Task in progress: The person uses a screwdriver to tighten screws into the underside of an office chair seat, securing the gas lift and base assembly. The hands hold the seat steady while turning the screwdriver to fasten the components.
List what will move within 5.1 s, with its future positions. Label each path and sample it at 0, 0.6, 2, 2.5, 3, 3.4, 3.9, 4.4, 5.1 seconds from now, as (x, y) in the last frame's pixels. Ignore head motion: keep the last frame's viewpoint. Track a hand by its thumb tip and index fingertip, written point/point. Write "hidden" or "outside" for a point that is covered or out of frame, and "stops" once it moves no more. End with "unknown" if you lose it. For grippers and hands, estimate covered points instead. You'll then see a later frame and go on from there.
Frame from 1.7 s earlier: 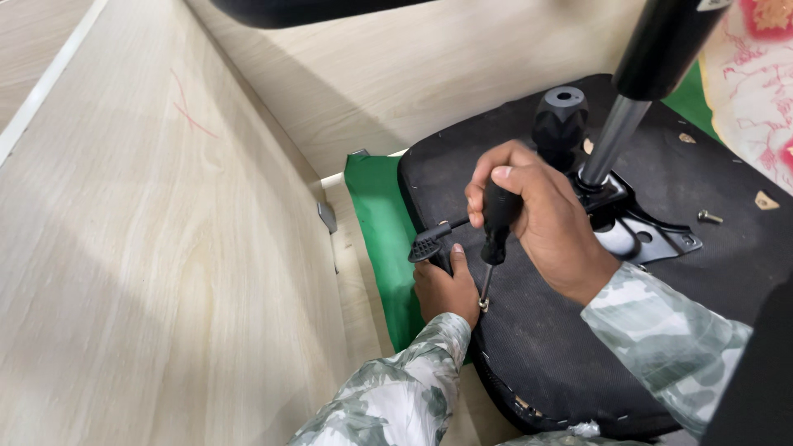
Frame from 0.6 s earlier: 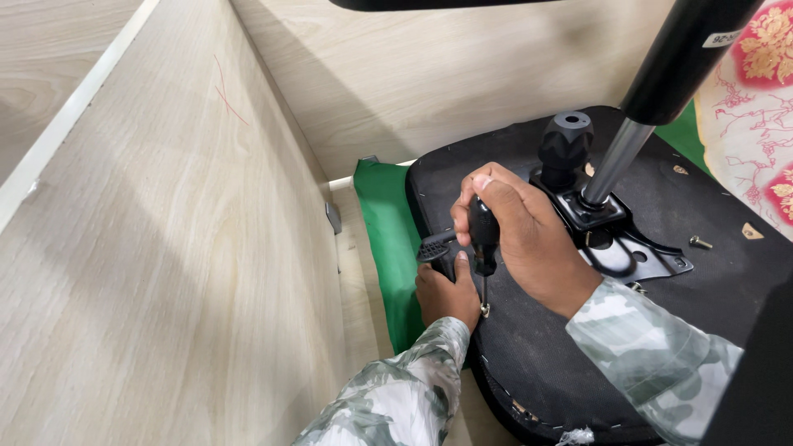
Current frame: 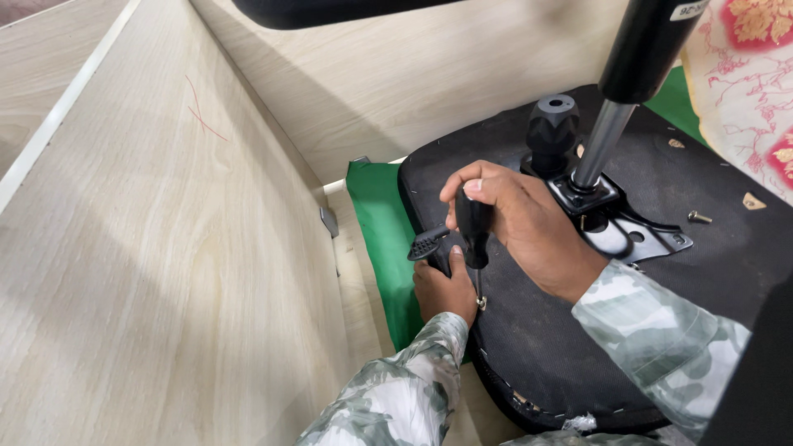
black-handled screwdriver: (475, 237) (482, 236) (470, 246) (460, 237) (462, 247) (472, 244) (483, 226) (475, 227) (481, 223)
small metal screw: (481, 301) (482, 301) (485, 301) (478, 301) (477, 301) (482, 299) (482, 289) stops
left hand: (457, 248)/(427, 260) (457, 249)/(425, 260) (457, 250)/(427, 262) (459, 250)/(426, 262) (459, 253)/(430, 262) (460, 249)/(425, 259) (460, 248)/(432, 259) (458, 245)/(432, 257) (462, 278)/(468, 272)
right hand: (475, 183)/(444, 197) (489, 178)/(463, 195) (457, 191)/(441, 218) (450, 163)/(430, 205) (452, 197)/(438, 215) (466, 192)/(447, 211) (478, 160)/(456, 193) (472, 168)/(457, 187) (475, 164)/(464, 187)

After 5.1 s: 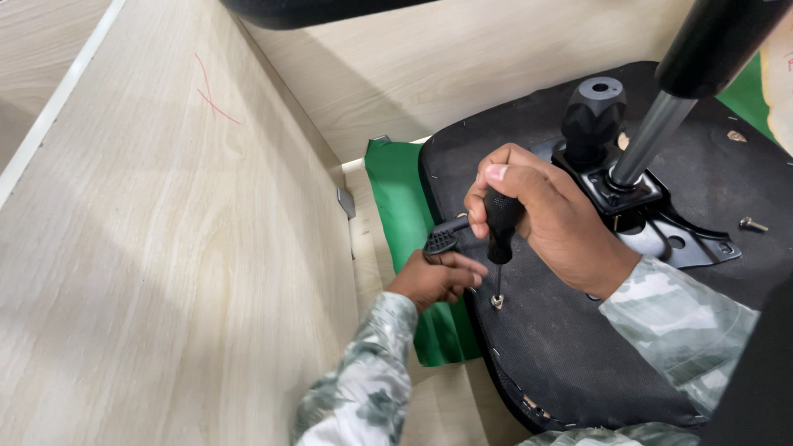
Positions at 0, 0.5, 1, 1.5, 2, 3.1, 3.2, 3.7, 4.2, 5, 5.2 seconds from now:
left hand: (477, 279)/(484, 273) (504, 310)/(509, 303) (492, 293)/(505, 299) (473, 235)/(517, 304) (480, 245)/(512, 305) (482, 251)/(509, 308) (486, 249)/(509, 306) (487, 245)/(508, 305) (479, 251)/(508, 305) (484, 257)/(510, 306) (487, 258)/(510, 305)
right hand: (499, 167)/(485, 191) (512, 152)/(476, 187) (494, 175)/(475, 199) (492, 175)/(478, 200) (505, 174)/(486, 192) (511, 168)/(479, 198) (509, 165)/(477, 201) (494, 188)/(468, 205) (503, 184)/(471, 200) (519, 164)/(487, 193) (506, 167)/(470, 211)

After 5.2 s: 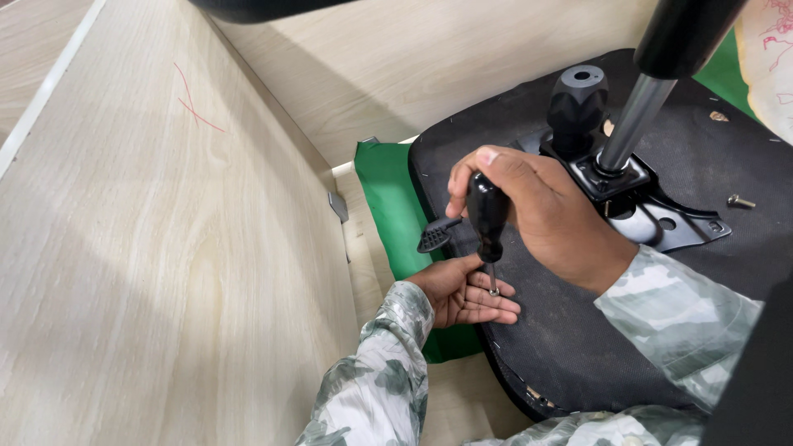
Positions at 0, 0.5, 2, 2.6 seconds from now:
left hand: (480, 248)/(506, 293) (489, 274)/(507, 292) (485, 257)/(503, 292) (486, 259)/(504, 291)
right hand: (489, 153)/(457, 198) (470, 167)/(456, 193) (482, 175)/(477, 181) (484, 161)/(459, 205)

